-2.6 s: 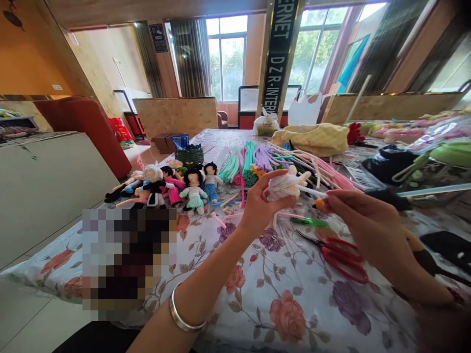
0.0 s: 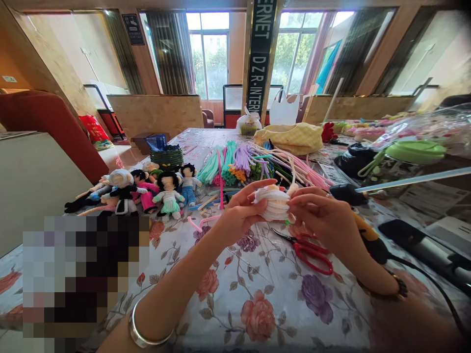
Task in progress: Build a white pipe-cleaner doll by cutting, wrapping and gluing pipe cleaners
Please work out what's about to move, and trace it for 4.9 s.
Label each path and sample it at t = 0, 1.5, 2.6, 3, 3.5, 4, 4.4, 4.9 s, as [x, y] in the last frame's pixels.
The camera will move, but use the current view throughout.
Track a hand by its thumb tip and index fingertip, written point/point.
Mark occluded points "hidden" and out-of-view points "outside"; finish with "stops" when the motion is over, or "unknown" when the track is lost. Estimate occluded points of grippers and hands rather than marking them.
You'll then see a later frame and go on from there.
white pipe-cleaner doll: [275, 203] [268, 211] [267, 215] [267, 215] [266, 215] [266, 215] [265, 216] [262, 219]
left hand: [270, 201]/[275, 182] [262, 201]/[272, 190] [262, 202]/[271, 195] [263, 201]/[272, 195] [262, 201]/[271, 195] stops
right hand: [288, 208]/[289, 210] [282, 220]/[280, 221] [278, 223]/[275, 226] [278, 223]/[275, 228] [276, 225]/[274, 229] [276, 224]/[273, 230] [276, 225]/[274, 234] [271, 229]/[266, 233]

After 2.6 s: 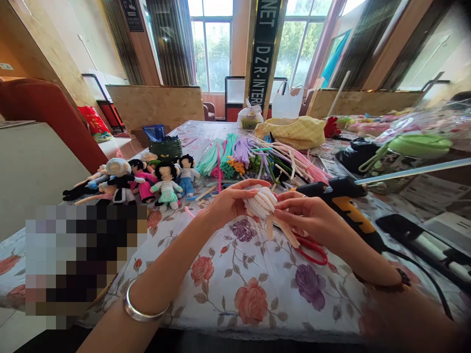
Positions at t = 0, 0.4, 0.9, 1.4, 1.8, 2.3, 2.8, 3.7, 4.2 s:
white pipe-cleaner doll: [263, 206] [263, 206] [263, 206] [262, 206] [261, 207] [258, 210] [263, 204] [261, 185] [223, 162]
short white pipe cleaner piece: hidden hidden hidden hidden hidden hidden hidden [283, 193] [269, 201]
left hand: [258, 192]/[268, 185] [259, 191]/[269, 185] [259, 191]/[268, 186] [259, 191]/[267, 186] [258, 192]/[267, 186] [255, 192]/[266, 184] [263, 192]/[269, 181] [264, 184]/[262, 172] [229, 170]/[235, 160]
right hand: [274, 213]/[271, 217] [273, 214]/[270, 219] [271, 215]/[269, 219] [272, 214]/[269, 220] [271, 215]/[270, 224] [266, 218]/[261, 223] [270, 213]/[268, 217] [283, 197]/[282, 202] [278, 208]/[279, 215]

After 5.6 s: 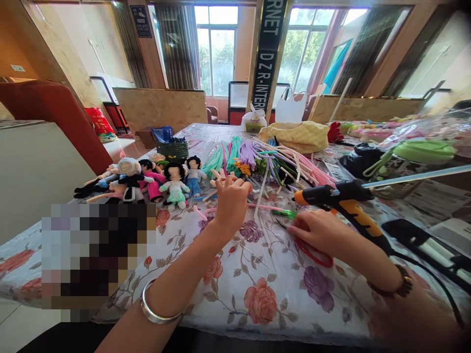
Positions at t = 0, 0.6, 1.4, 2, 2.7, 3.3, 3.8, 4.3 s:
red-handled scissors: [307, 245] [290, 230] [289, 218] [289, 217] [284, 220] stops
left hand: [249, 189]/[252, 192] [248, 189]/[251, 191] [255, 192]/[260, 194] [257, 192]/[260, 195] [253, 196]/[258, 199] [248, 200]/[255, 200] stops
right hand: [288, 226]/[301, 235] [289, 230]/[296, 234] [277, 209]/[290, 228] [276, 209]/[288, 228] [273, 213]/[284, 229] [276, 221]/[291, 235] unknown

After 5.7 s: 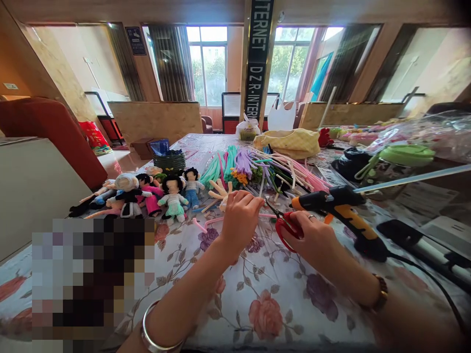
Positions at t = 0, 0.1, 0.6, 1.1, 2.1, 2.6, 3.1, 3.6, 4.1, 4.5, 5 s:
red-handled scissors: [285, 225] [285, 225] [284, 229] [291, 226] [287, 229] [291, 227] [292, 231] stops
right hand: [280, 224]/[286, 221] [280, 224]/[286, 222] [276, 229]/[289, 236] [282, 219]/[291, 239] [277, 224]/[288, 241] [278, 226]/[287, 235] [283, 225]/[292, 249] [276, 233]/[294, 237] [279, 232]/[293, 234] [280, 232]/[292, 234] [279, 232]/[295, 236]

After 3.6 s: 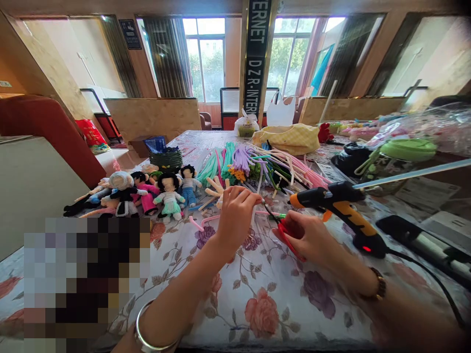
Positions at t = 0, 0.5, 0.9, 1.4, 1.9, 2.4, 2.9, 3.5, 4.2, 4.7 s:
red-handled scissors: [284, 230] [285, 229] [286, 229] [286, 229] [286, 229] [286, 231] [289, 231] [290, 232] stops
left hand: [260, 200]/[262, 201] [259, 199]/[265, 199] [259, 199]/[263, 201] [259, 199]/[264, 201] [259, 201]/[263, 202] [259, 200]/[263, 201] [264, 203]/[264, 202] [264, 207]/[263, 210] [264, 208]/[264, 210] [259, 210]/[260, 215]
right hand: [273, 231]/[291, 235] [276, 229]/[291, 232] [277, 230]/[290, 231] [276, 230]/[293, 234] [277, 230]/[292, 233] [274, 230]/[294, 236] [273, 232]/[291, 237] [275, 235]/[289, 245] [285, 241]/[301, 258] [275, 242]/[301, 253]

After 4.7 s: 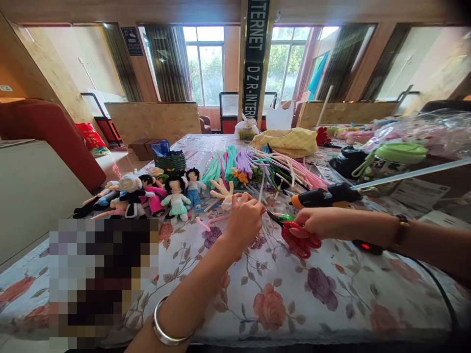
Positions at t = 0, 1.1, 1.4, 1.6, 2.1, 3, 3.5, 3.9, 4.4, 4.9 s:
short white pipe cleaner piece: hidden hidden hidden hidden [271, 210] [277, 212] [276, 209] [278, 206] [276, 205] [279, 204]
left hand: [264, 210]/[264, 215] [262, 211]/[263, 215] [262, 208]/[263, 212] [263, 208]/[264, 211] [270, 209]/[274, 205] [279, 213]/[280, 208] [268, 206]/[269, 208] [268, 204]/[271, 208] [267, 203]/[270, 207] [271, 206]/[273, 208]
right hand: [281, 239]/[305, 249] [285, 242]/[298, 250] [284, 234]/[302, 249] [283, 230]/[293, 242] [271, 210]/[273, 221] [278, 211]/[276, 219] [283, 204]/[282, 212] [285, 202]/[285, 207] [289, 208]/[283, 209] [291, 202]/[288, 205]

